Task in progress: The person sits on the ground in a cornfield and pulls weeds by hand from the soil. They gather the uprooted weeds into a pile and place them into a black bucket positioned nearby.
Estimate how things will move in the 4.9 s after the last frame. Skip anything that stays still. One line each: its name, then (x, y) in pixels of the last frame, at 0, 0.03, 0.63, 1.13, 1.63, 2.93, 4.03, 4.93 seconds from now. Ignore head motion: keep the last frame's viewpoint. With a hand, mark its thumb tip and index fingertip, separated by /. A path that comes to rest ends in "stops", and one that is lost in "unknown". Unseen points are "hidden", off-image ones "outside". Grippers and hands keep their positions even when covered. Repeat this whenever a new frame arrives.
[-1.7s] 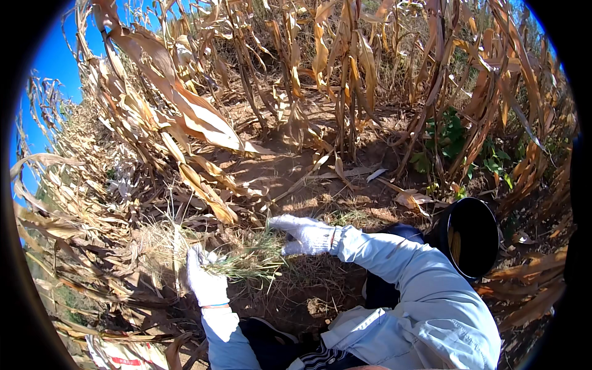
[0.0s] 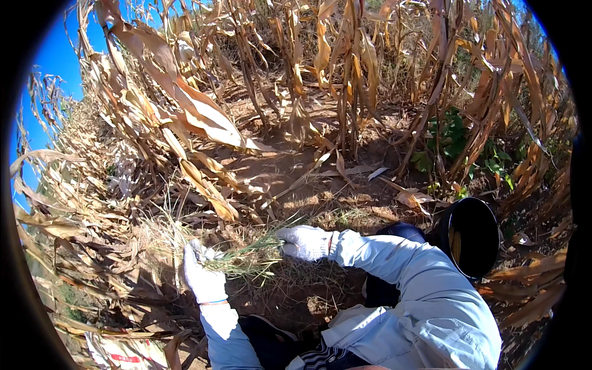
bunch of long green weed stems: (227, 259) (227, 259) (234, 263) (239, 264) (240, 263) (191, 275) (258, 236) (241, 259)
left hand: (185, 246)/(194, 243) (185, 246)/(194, 242) (193, 244)/(203, 241) (204, 243)/(216, 241) (203, 242)/(215, 239) (155, 267)/(163, 262) (261, 243)/(263, 238) (213, 241)/(222, 238)
right hand: (286, 248)/(281, 241) (286, 248)/(281, 241) (294, 236)/(285, 231) (290, 220)/(289, 217) (296, 210)/(295, 204) (331, 191)/(327, 178) (274, 261)/(269, 254) (277, 232)/(276, 230)

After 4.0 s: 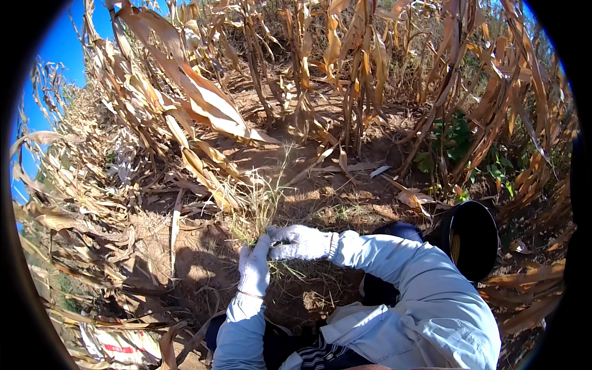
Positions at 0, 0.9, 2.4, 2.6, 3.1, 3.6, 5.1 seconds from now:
bunch of long green weed stems: (259, 229) (241, 253) (226, 249) (256, 233) (271, 237) (261, 233) (277, 239)
left hand: (262, 236)/(264, 231) (213, 232)/(222, 230) (214, 243)/(213, 235) (255, 236)/(258, 235) (283, 247)/(279, 242) (269, 243)/(266, 239) (287, 245)/(285, 243)
right hand: (274, 256)/(269, 248) (280, 226)/(278, 224) (307, 206)/(306, 194) (295, 220)/(288, 206) (282, 242)/(277, 236) (286, 229)/(285, 224) (284, 238)/(281, 232)

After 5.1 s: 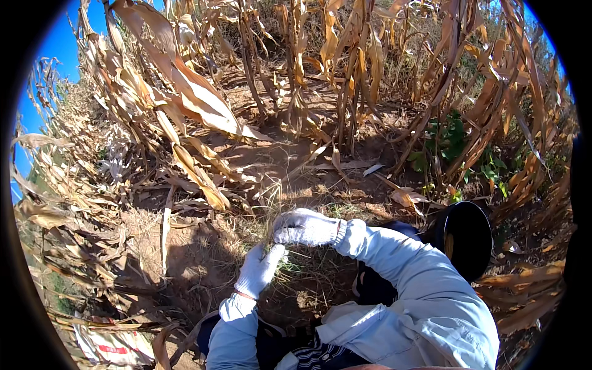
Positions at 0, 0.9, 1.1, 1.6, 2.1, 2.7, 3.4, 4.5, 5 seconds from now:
bunch of long green weed stems: (269, 239) (245, 229) (227, 228) (174, 245) (203, 230) (270, 230) (262, 233) (247, 235) (264, 234)
left hand: (279, 245)/(278, 243) (252, 241)/(252, 240) (237, 238)/(245, 247) (180, 245)/(193, 246) (214, 233)/(224, 234) (279, 242)/(280, 240) (264, 245)/(265, 242) (253, 243)/(260, 246) (269, 246)/(272, 241)
right hand: (277, 238)/(273, 232) (317, 159)/(315, 159) (352, 134)/(346, 136) (387, 114)/(382, 113) (296, 210)/(291, 204) (268, 237)/(264, 233) (267, 233)/(265, 229) (284, 232)/(278, 219) (264, 234)/(265, 231)

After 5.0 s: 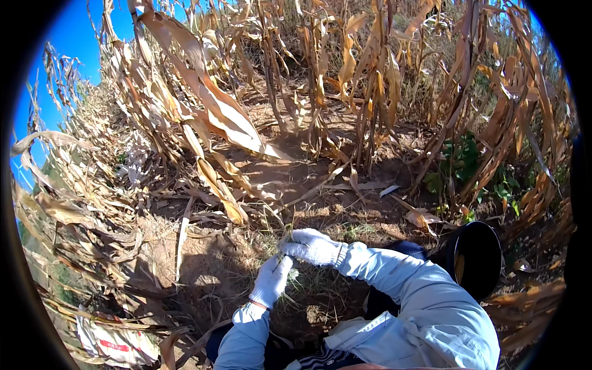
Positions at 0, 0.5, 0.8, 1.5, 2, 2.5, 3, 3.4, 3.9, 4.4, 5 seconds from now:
bunch of long green weed stems: (284, 248) (285, 243) (286, 240) (240, 263) hidden hidden hidden hidden hidden hidden hidden
left hand: (287, 259)/(291, 256) (283, 255)/(286, 256) (277, 254)/(281, 255) (240, 254)/(244, 262) (267, 265)/(263, 264) (275, 270)/(261, 265) (269, 266)/(262, 265) (270, 270)/(262, 270) (273, 269)/(260, 274) (268, 267)/(261, 269) (268, 270)/(262, 270)
right hand: (284, 248)/(285, 246) (293, 226)/(296, 227) (310, 204)/(307, 201) (378, 155)/(370, 155) (327, 234)/(321, 224) (323, 246)/(321, 238) (322, 248)/(320, 238) stops

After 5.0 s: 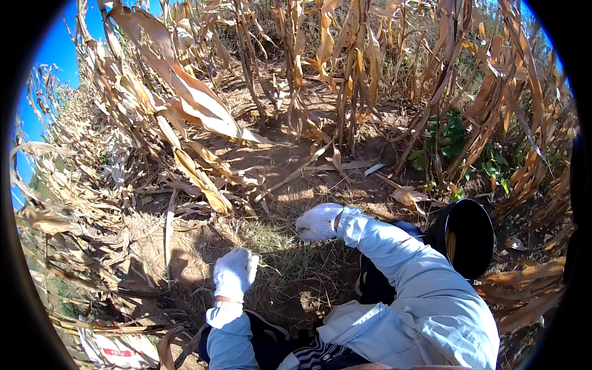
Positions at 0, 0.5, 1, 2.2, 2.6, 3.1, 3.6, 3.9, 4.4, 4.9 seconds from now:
left hand: (252, 260)/(246, 260) (256, 259)/(247, 259) (261, 260)/(251, 261) (265, 264)/(256, 265) (266, 265)/(257, 265) (267, 267)/(258, 266) (269, 267)/(260, 266) (270, 268)/(262, 267) (273, 271)/(264, 269) (275, 272)/(266, 271)

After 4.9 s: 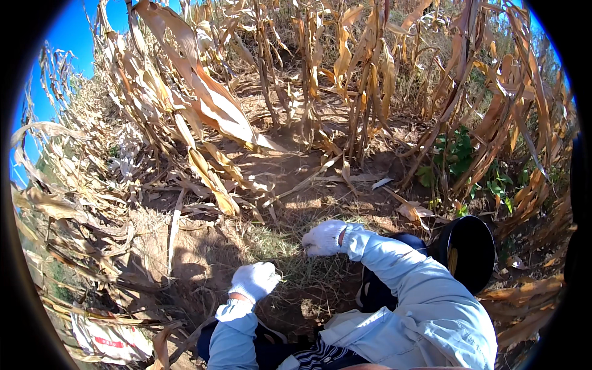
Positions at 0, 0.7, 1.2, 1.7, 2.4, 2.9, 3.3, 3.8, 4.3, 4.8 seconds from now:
tangled clump of grassy weeds: (285, 253) (285, 253) (285, 253) (285, 253) (285, 253) (275, 255) (262, 246) (286, 246) (264, 239) (216, 244)
left hand: (280, 276)/(271, 274) (286, 277)/(277, 275) (283, 275)/(273, 271) (253, 263)/(244, 259) (223, 248)/(217, 242) (227, 251)/(221, 246) (246, 254)/(231, 228) (267, 252)/(263, 240) (223, 243)/(209, 232) (191, 245)/(176, 240)
right hand: (311, 251)/(308, 243) (308, 259)/(307, 252) (295, 269)/(292, 263) (309, 258)/(307, 254) (295, 258)/(323, 248) (284, 273)/(290, 261) (287, 253)/(280, 239) (301, 229)/(294, 220) (334, 178)/(331, 178) (377, 154)/(373, 150)

